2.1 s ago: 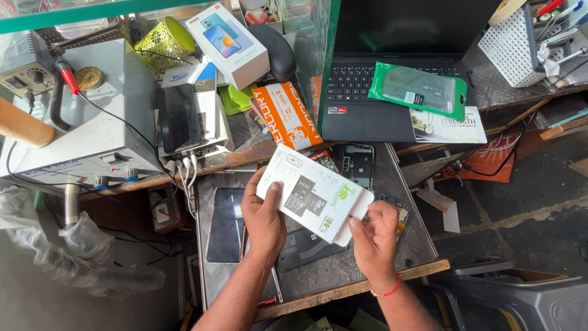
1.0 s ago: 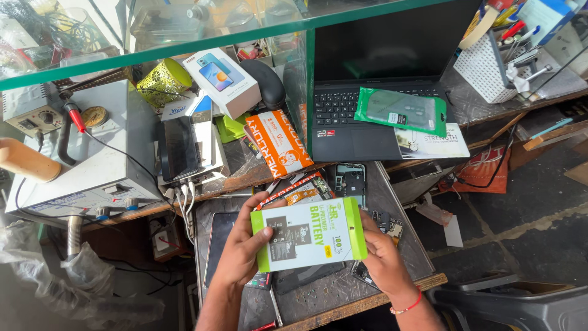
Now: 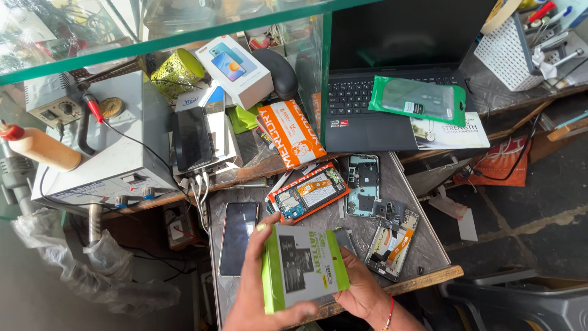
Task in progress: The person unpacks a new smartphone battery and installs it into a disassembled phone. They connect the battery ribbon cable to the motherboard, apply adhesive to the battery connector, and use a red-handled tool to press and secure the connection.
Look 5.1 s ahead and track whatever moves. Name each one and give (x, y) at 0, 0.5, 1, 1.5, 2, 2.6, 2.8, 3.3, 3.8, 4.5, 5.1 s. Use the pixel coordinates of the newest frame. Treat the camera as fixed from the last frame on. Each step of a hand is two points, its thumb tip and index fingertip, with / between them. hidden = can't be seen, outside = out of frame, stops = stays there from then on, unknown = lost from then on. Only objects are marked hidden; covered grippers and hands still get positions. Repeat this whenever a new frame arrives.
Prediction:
green and white battery package with plastic tray: (303, 266) (277, 255) (287, 235) (269, 249) (267, 256) (331, 204) (363, 193) (418, 145) (393, 112) (389, 115) (389, 115)
black and orange phone battery: hidden (328, 256) (328, 246) (330, 256) (344, 269) (352, 253) (351, 259) (353, 262) (354, 266) (356, 272) (355, 276)
left hand: (317, 311)/(270, 221) (274, 311)/(232, 216) (234, 237)/(216, 216) (330, 279)/(320, 236) (344, 290)/(339, 242) (342, 260)/(344, 235) (340, 265)/(340, 237) (343, 277)/(342, 240) (344, 286)/(342, 241) (336, 293)/(342, 243) (335, 307)/(337, 247)
right hand: (333, 267)/(320, 252) (342, 258)/(335, 245) (350, 262)/(358, 236) (351, 270)/(361, 235) (351, 275)/(359, 236) (396, 230)/(393, 218) (434, 207)/(429, 196) (489, 172)/(489, 163) (439, 130)/(440, 123) (402, 256)/(391, 263) (376, 280)/(373, 293)

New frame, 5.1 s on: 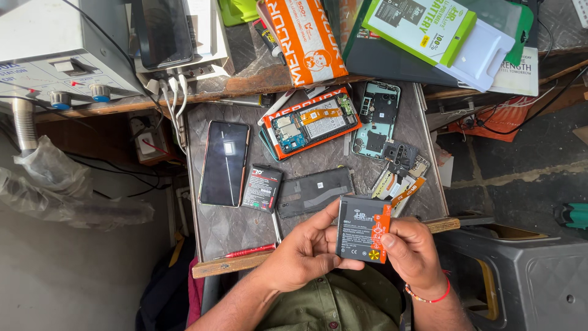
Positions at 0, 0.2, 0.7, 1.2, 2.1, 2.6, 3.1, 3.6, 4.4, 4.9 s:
black and orange phone battery: (363, 230) (364, 234) (361, 239) (351, 227) (388, 174) (385, 171) (386, 180) (383, 179) (321, 127) (326, 141)
opened phone with orange ribbon cable: (400, 186) (400, 186) (400, 186) (400, 186) (400, 186) (405, 184) (414, 195) (446, 202) (339, 146) (338, 134)
left hand: (338, 263)/(346, 196) (339, 265)/(350, 199) (343, 248)/(357, 216) (344, 223)/(353, 209) (382, 168)/(391, 162) (375, 166)/(386, 159) (379, 172)/(393, 167) (374, 173)/(387, 166) (312, 135)/(303, 105) (313, 140)/(308, 116)
right hand: (387, 235)/(378, 247) (387, 240)/(378, 249) (384, 250)/(378, 255) (414, 218)/(414, 227) (463, 199)/(457, 180) (432, 194)/(427, 169) (420, 199)/(442, 162) (453, 204)/(479, 163) (349, 134)/(337, 108) (359, 129)/(344, 109)

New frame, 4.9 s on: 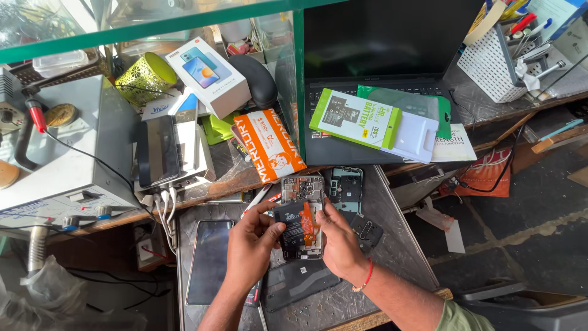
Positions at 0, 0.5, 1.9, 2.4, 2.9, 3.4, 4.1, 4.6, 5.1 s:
black and orange phone battery: (295, 225) (287, 218) (300, 229) (294, 239) (292, 243) (289, 244) (291, 241) stops
opened phone with orange ribbon cable: (305, 218) (301, 223) (304, 221) (296, 230) (294, 234) (292, 236) (296, 231) stops
left hand: (283, 225)/(277, 206) (275, 221)/(268, 204) (289, 227)/(278, 207) (287, 223)/(282, 209) (288, 226)/(282, 210) (287, 227)/(282, 207) (285, 227)/(282, 218) stops
right hand: (321, 212)/(308, 196) (318, 216)/(305, 205) (313, 216)/(302, 201) (300, 232)/(292, 219) (297, 236)/(290, 221) (295, 235)/(286, 222) (300, 230)/(290, 215) stops

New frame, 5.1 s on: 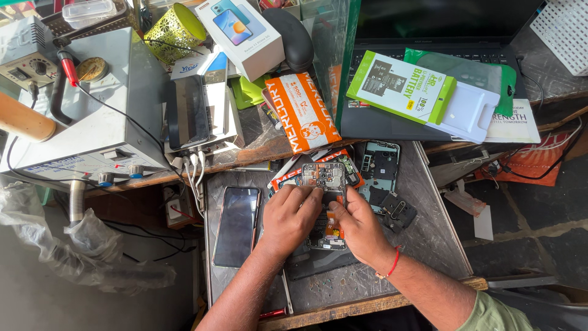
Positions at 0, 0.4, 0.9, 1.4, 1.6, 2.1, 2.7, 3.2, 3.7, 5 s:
left hand: (317, 202)/(319, 189) (319, 203)/(322, 189) (321, 198)/(322, 190) (315, 203)/(322, 190) (313, 204)/(323, 190) (314, 204)/(324, 190) (328, 206)/(327, 195) (322, 212)/(328, 195) stops
right hand: (331, 204)/(322, 190) (333, 204)/(322, 189) (332, 206)/(324, 195) (331, 205)/(322, 192) (332, 205)/(322, 193) (332, 203)/(325, 194) (344, 199)/(332, 191) (343, 198)/(333, 190) (341, 198)/(333, 190) (338, 200)/(331, 189)

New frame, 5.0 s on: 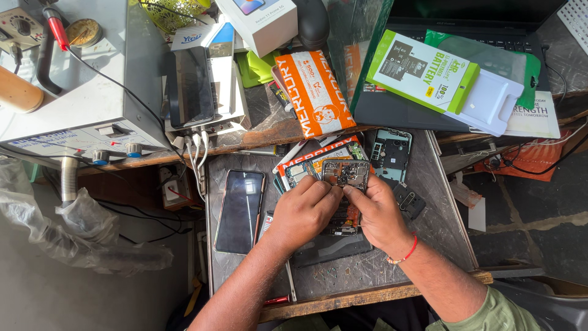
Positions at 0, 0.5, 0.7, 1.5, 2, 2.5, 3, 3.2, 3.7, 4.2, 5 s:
black and orange phone battery: (344, 211) (345, 211) (346, 203) (350, 191) (352, 190) (352, 193) (350, 194) (350, 194) (352, 194) (349, 194) (343, 191)
opened phone with orange ribbon cable: (345, 197) (346, 198) (347, 193) (353, 183) (356, 181) (356, 184) (355, 185) (354, 185) (355, 184) (354, 184) (347, 184)
left hand: (334, 200)/(339, 189) (337, 198)/(340, 189) (330, 189)/(314, 159) (354, 212)/(344, 172) (353, 214)/(346, 171) (351, 213)/(341, 172) (351, 212)/(343, 175) (354, 211)/(342, 176) (354, 210)/(343, 176) (352, 211)/(343, 180) (353, 206)/(346, 199)
right hand: (348, 189)/(341, 178) (349, 188)/(343, 177) (363, 175)/(349, 165) (364, 185)/(358, 161) (364, 186)/(360, 160) (374, 175)/(361, 162) (369, 180)/(358, 169) (370, 178)/(359, 166) (370, 179)/(359, 165) (369, 181)/(357, 166) (361, 180)/(349, 168)

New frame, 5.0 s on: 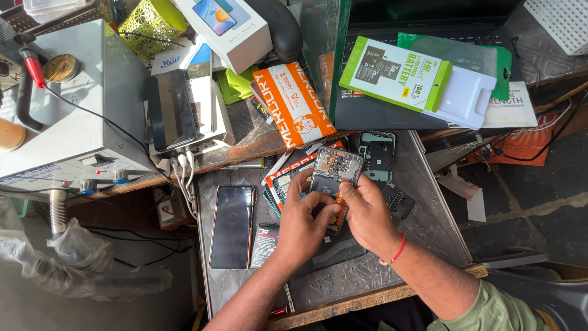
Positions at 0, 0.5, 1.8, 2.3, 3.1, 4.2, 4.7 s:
black and orange phone battery: (328, 196) (327, 197) (328, 200) (329, 199) (334, 200) (320, 205) (329, 207)
opened phone with orange ribbon cable: (332, 188) (332, 192) (332, 193) (333, 193) (337, 191) (319, 213) (329, 214)
left hand: (339, 210)/(332, 203) (338, 211)/(332, 206) (336, 213)/(330, 209) (336, 215)/(331, 209) (336, 209)/(314, 195) (285, 173)/(294, 170) (301, 184)/(306, 179)
right hand: (344, 184)/(332, 172) (343, 187)/(334, 175) (345, 192)/(334, 183) (345, 191)/(333, 183) (351, 184)/(340, 170) (324, 207)/(314, 188) (333, 206)/(325, 178)

